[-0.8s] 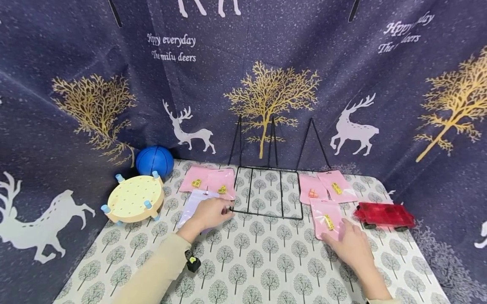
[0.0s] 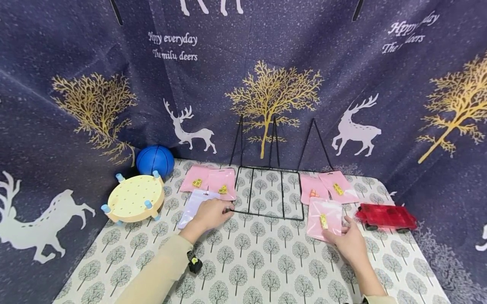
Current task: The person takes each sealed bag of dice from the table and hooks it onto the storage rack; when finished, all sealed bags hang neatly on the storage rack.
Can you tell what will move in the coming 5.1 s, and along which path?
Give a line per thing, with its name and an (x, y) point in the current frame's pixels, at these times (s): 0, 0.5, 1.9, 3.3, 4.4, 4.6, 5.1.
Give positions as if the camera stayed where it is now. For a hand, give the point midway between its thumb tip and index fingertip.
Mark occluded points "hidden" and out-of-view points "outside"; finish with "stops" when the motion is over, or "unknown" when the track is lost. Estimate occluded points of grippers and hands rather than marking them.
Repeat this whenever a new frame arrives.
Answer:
pink bag with yellow dice: (324, 220) (323, 219) (324, 206) (332, 192) (326, 184) (324, 182) (318, 166)
right hand: (336, 224) (328, 228) (337, 216) (343, 205) (331, 200) (329, 195) (322, 180)

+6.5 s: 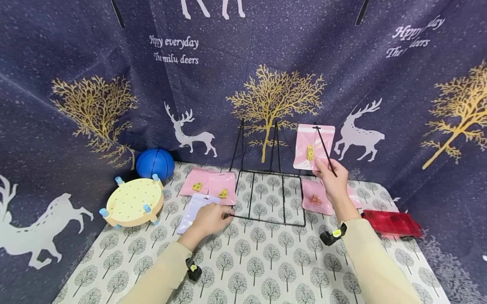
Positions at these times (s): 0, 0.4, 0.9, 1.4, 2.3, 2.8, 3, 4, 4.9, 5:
right hand: (318, 162) (317, 161) (320, 173) (324, 195) (326, 204) (328, 205) (328, 206) (325, 211) (327, 215) (327, 215)

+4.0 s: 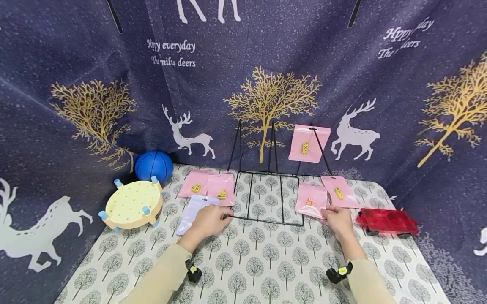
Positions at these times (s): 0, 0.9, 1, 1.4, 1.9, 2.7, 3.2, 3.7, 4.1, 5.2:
pink bag with orange dice: (311, 201) (313, 202) (313, 202) (315, 203) (320, 204) (328, 204) (329, 201) (327, 196) (324, 192) (315, 167)
right hand: (323, 210) (325, 214) (325, 214) (327, 215) (333, 219) (342, 222) (342, 218) (339, 214) (337, 209) (326, 182)

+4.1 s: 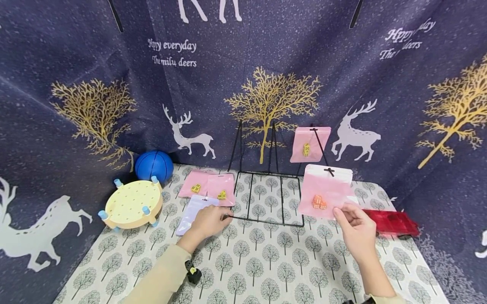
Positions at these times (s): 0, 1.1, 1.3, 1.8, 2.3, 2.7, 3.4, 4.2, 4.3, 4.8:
pink bag with orange dice: (325, 193) (316, 167) (314, 163) (312, 157) (312, 155) stops
pink bag with yellow dice: (352, 198) (352, 198) (352, 198) (352, 198) (352, 198) (352, 198) (352, 198) (337, 188) (337, 188) (326, 189)
right hand: (337, 210) (326, 183) (325, 178) (322, 170) (321, 166) (321, 169) (322, 179) (331, 189) (330, 190) (323, 194)

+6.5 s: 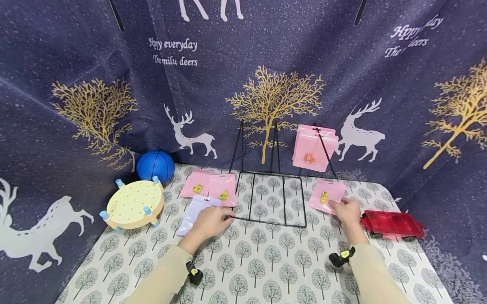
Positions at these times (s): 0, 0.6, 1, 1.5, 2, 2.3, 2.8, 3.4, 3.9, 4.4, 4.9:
pink bag with yellow dice: (327, 196) (326, 199) (325, 200) (324, 204) (315, 212) (307, 213) (296, 209) (285, 201) (282, 196) (280, 191) (278, 179)
right hand: (335, 201) (336, 204) (334, 205) (332, 210) (325, 217) (317, 218) (307, 214) (297, 205) (293, 201) (290, 196) (288, 185)

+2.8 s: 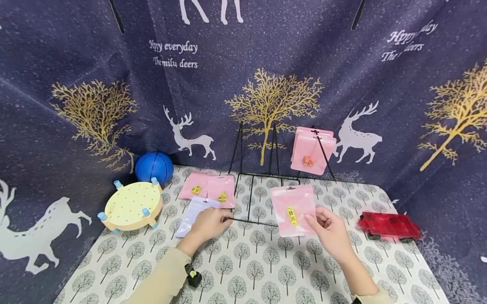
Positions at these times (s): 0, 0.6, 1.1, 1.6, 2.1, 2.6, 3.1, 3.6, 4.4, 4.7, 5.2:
pink bag with yellow dice: (294, 210) (284, 202) (281, 197) (279, 192) (277, 180) (276, 165) (276, 154) (274, 148) stops
right hand: (306, 216) (296, 207) (292, 202) (289, 197) (287, 187) (285, 171) (282, 159) (281, 153) (280, 153) (282, 154) (284, 163)

